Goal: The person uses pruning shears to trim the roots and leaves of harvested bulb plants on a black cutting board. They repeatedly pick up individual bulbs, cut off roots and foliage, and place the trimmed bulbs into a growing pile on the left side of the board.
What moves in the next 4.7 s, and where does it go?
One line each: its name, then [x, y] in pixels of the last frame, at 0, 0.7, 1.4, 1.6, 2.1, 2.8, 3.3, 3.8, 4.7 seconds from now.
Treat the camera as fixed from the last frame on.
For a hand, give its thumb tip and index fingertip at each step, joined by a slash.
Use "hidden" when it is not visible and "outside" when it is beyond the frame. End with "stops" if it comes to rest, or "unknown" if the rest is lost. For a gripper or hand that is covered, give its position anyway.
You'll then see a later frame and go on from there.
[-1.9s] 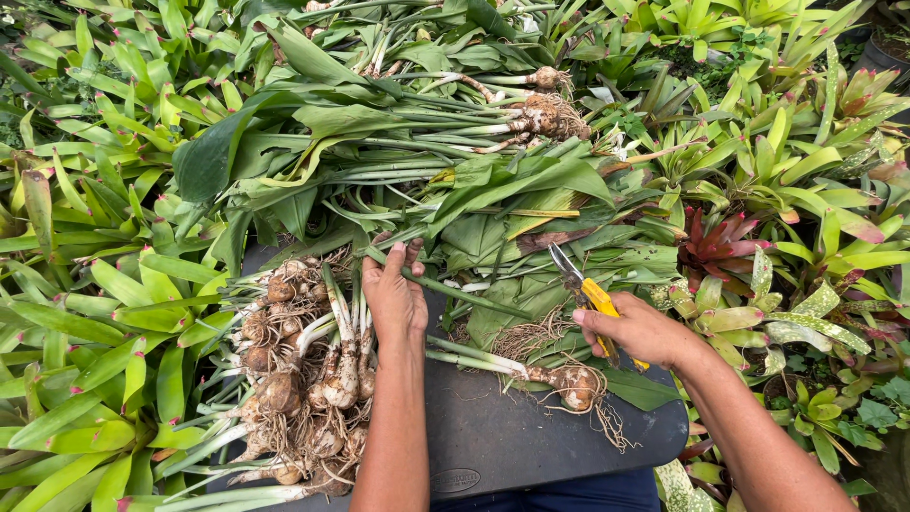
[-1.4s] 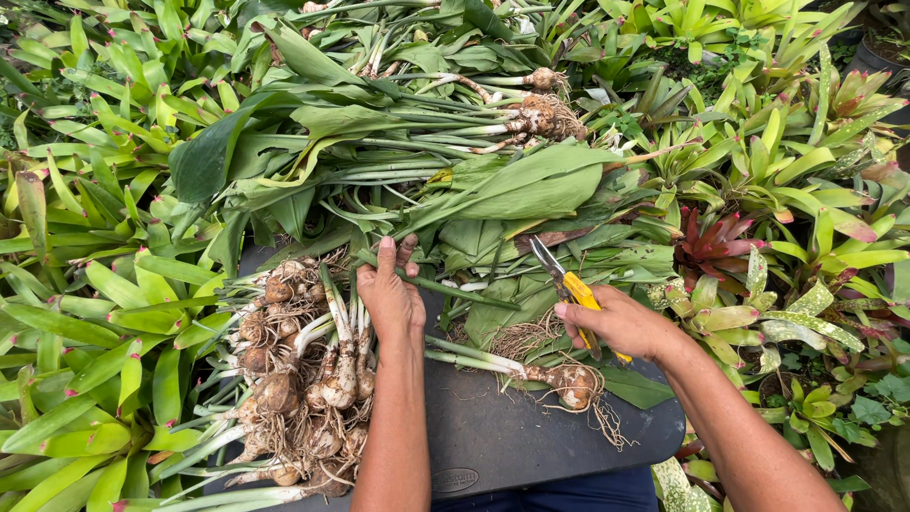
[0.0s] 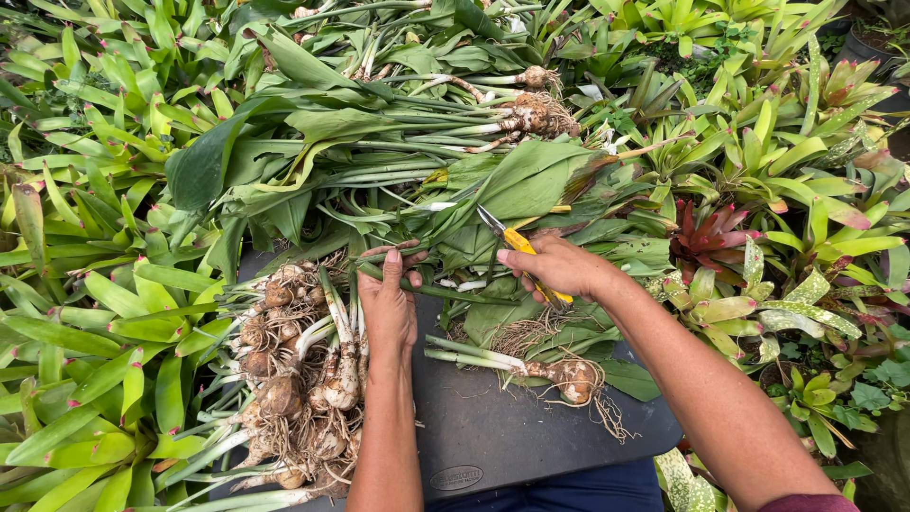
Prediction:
yellow-handled pruning shears: [516, 245] [529, 255] [546, 252] [541, 244] [555, 273] [630, 359] [643, 403] [680, 408] [600, 309]
bunch of cut green leaves: [498, 199] [505, 203] [519, 211] [522, 211] [478, 204] [514, 112] [475, 192] stops
left hand: [394, 250]/[389, 250] [392, 242]/[387, 240] [410, 241]/[408, 239] [416, 238]/[413, 235] [372, 170]/[371, 162] outside/[507, 3] [575, 164]/[569, 116] [557, 310]/[547, 304] [550, 341]/[554, 325]
right hand: [503, 258]/[516, 278] [517, 267]/[523, 285] [533, 261]/[536, 287] [527, 261]/[538, 283] [552, 293]/[560, 316] [617, 384]/[617, 393] [632, 426]/[623, 429] [661, 431]/[649, 420] [576, 347]/[573, 306]

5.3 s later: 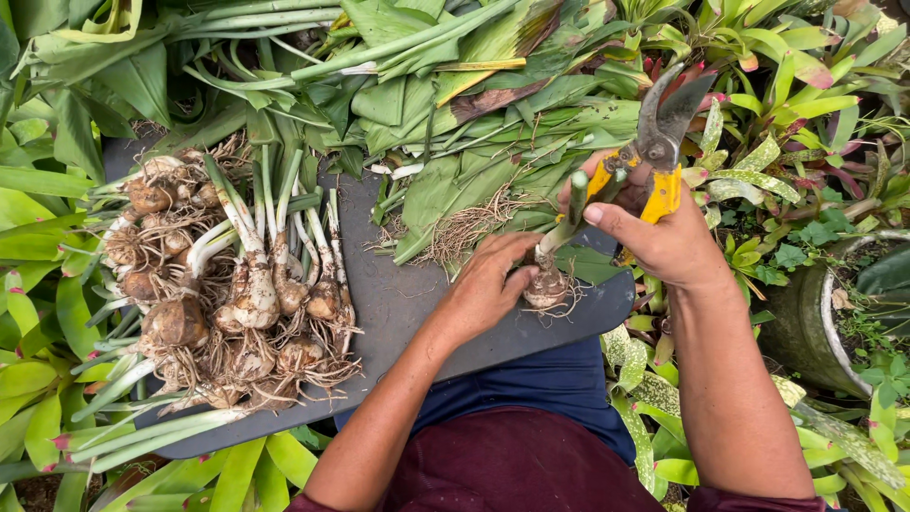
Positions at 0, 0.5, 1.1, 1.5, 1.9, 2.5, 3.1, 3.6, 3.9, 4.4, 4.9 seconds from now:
yellow-handled pruning shears: [651, 156] [614, 264] [737, 205] [580, 218] [528, 232] [560, 173] [572, 166] [597, 153] [614, 158] [641, 176] [601, 222]
bulb with two cut stalks: [547, 270] [551, 269] [548, 272] [470, 255] [475, 262] [508, 239] [487, 241] [482, 235] [488, 232] [504, 236] [492, 269]
left hand: [533, 263]/[543, 229] [550, 278]/[548, 247] [544, 281]/[542, 254] [463, 239]/[463, 213] [466, 236]/[478, 209] [482, 277]/[473, 241] [488, 285]/[493, 281] [490, 261]/[470, 205] [516, 274]/[480, 202] [503, 277]/[503, 266] [446, 313]/[443, 332]
right hand: [581, 218]/[578, 179] [566, 274]/[582, 268] [645, 229]/[663, 211] [540, 230]/[542, 193] [497, 254]/[477, 230] [506, 221]/[488, 197] [506, 200]/[497, 169] [519, 177]/[518, 148] [534, 173]/[537, 143] [569, 179]/[579, 151] [561, 223]/[568, 202]

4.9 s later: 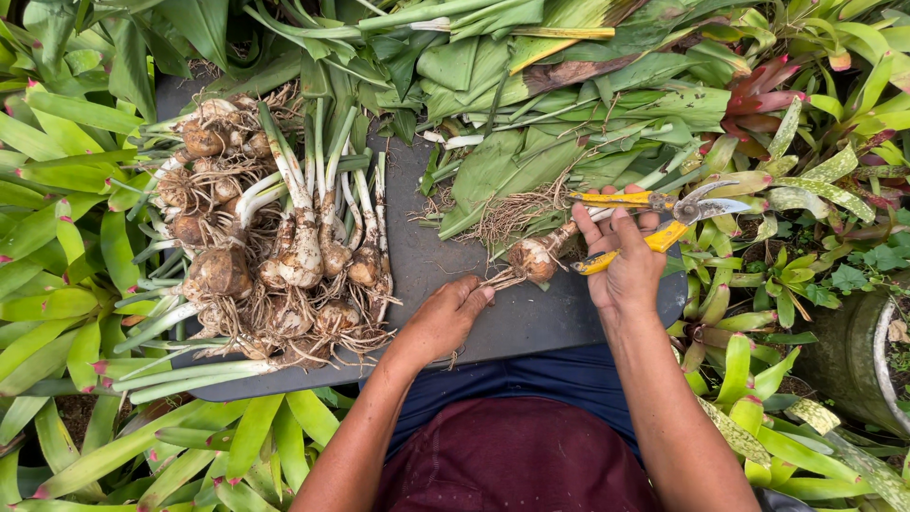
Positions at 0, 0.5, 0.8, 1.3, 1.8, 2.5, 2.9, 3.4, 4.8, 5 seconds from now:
yellow-handled pruning shears: [668, 216] [729, 239] [647, 327] [523, 360] [508, 344] [594, 373] [574, 298] [588, 291] hidden hidden
bulb with two cut stalks: [542, 252] [534, 260] [532, 260] [525, 258] [523, 259] [553, 245] [550, 251] [554, 252] [558, 255] [555, 203]
left hand: [489, 292]/[482, 310] [467, 307]/[464, 319] [463, 313]/[454, 331] [456, 318]/[452, 334] [451, 318]/[457, 334] [554, 250]/[555, 223] [536, 255]/[535, 247] [567, 223]/[559, 223] [568, 285]/[552, 222] [557, 251]/[555, 185]
right hand: [624, 212]/[634, 191] [682, 247]/[693, 254] [621, 351]/[606, 316] [511, 385]/[533, 386] [499, 365]/[519, 375] [577, 389]/[597, 379] [605, 336]/[612, 275] [614, 318]/[619, 297] unknown

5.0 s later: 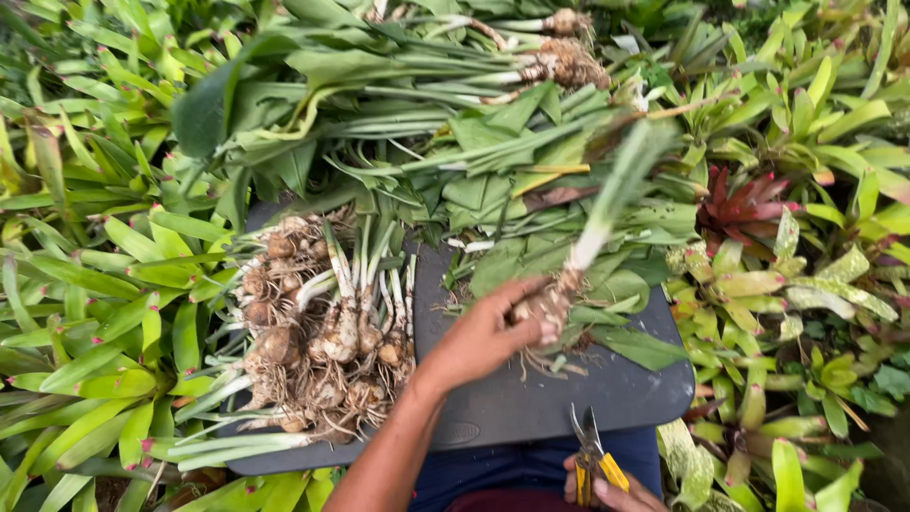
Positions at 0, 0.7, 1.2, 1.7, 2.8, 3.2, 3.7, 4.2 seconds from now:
yellow-handled pruning shears: hidden [611, 409] [597, 351] [590, 350] [575, 345] [575, 343] [595, 361] [584, 362]
bulb with two cut stalks: [552, 303] [518, 260] [521, 263] [519, 263] [498, 252] [501, 255] [514, 253] [502, 241]
left hand: [549, 341]/[548, 288] [540, 282]/[519, 243] [543, 286]/[517, 241] [544, 286]/[518, 242] [531, 265]/[481, 234] [529, 267]/[487, 239] [512, 261]/[511, 228] [501, 239]/[507, 210]

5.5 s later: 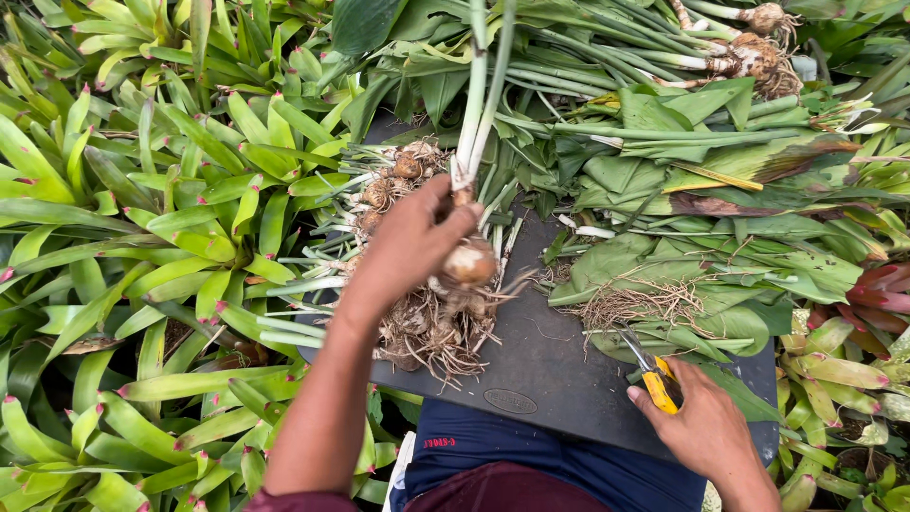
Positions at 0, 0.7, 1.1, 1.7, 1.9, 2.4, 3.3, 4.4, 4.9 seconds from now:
yellow-handled pruning shears: [653, 377] [643, 377] [665, 371] [764, 410] [752, 371] [751, 340] [728, 377] [718, 361] [719, 361]
bulb with two cut stalks: [468, 247] [427, 239] stops
left hand: [477, 203]/[472, 207] [446, 216]/[417, 201] [453, 205]/[418, 191] [651, 417]/[671, 386] [648, 377]/[650, 347] [635, 333]/[650, 310] [604, 399]/[606, 368] [601, 381]/[598, 353] [600, 384]/[597, 355]
right hand: [634, 393]/[656, 368] [628, 390]/[648, 367] [644, 384]/[661, 364] [752, 406]/[713, 389] [749, 364]/[709, 356] [746, 327]/[713, 321] [744, 379]/[688, 367] [733, 367]/[678, 347] [732, 371]/[694, 359]

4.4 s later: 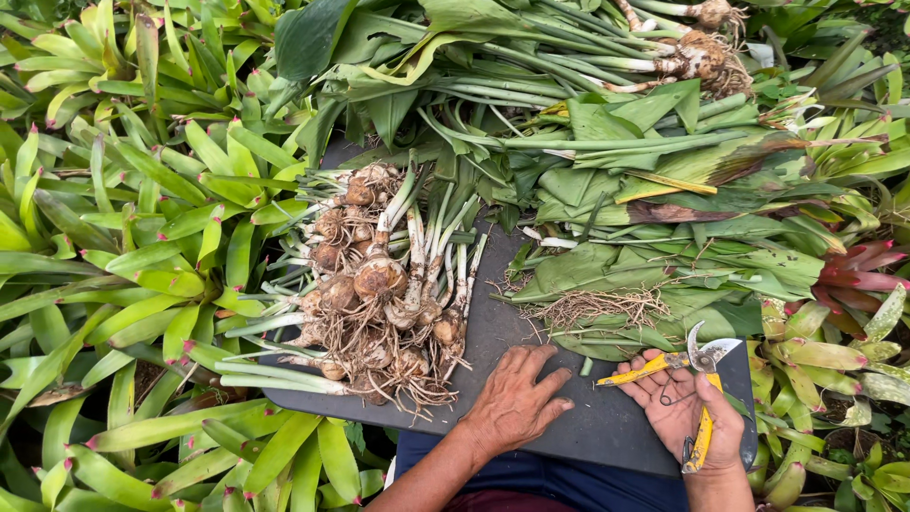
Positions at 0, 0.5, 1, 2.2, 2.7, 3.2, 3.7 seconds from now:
yellow-handled pruning shears: [688, 373] [689, 371] [693, 370] [691, 353] [688, 352] [689, 347] [697, 357]
leafy bulb plant: hidden hidden hidden [564, 70] [582, 57] [592, 62] [605, 59]
leafy bulb plant: hidden hidden hidden [700, 64] [700, 64] [712, 62] [727, 66]
left hand: [572, 403]/[568, 373] [572, 406]/[567, 374] [606, 347]/[598, 331] [636, 68]/[628, 75] [647, 44]/[630, 59] [654, 89]/[641, 59] [647, 77]/[648, 60]
right hand: [703, 378]/[648, 360] [703, 381]/[665, 371] [707, 380]/[671, 372] [711, 369]/[648, 346] [709, 365]/[647, 343] [709, 364]/[647, 340] [711, 371]/[653, 345]

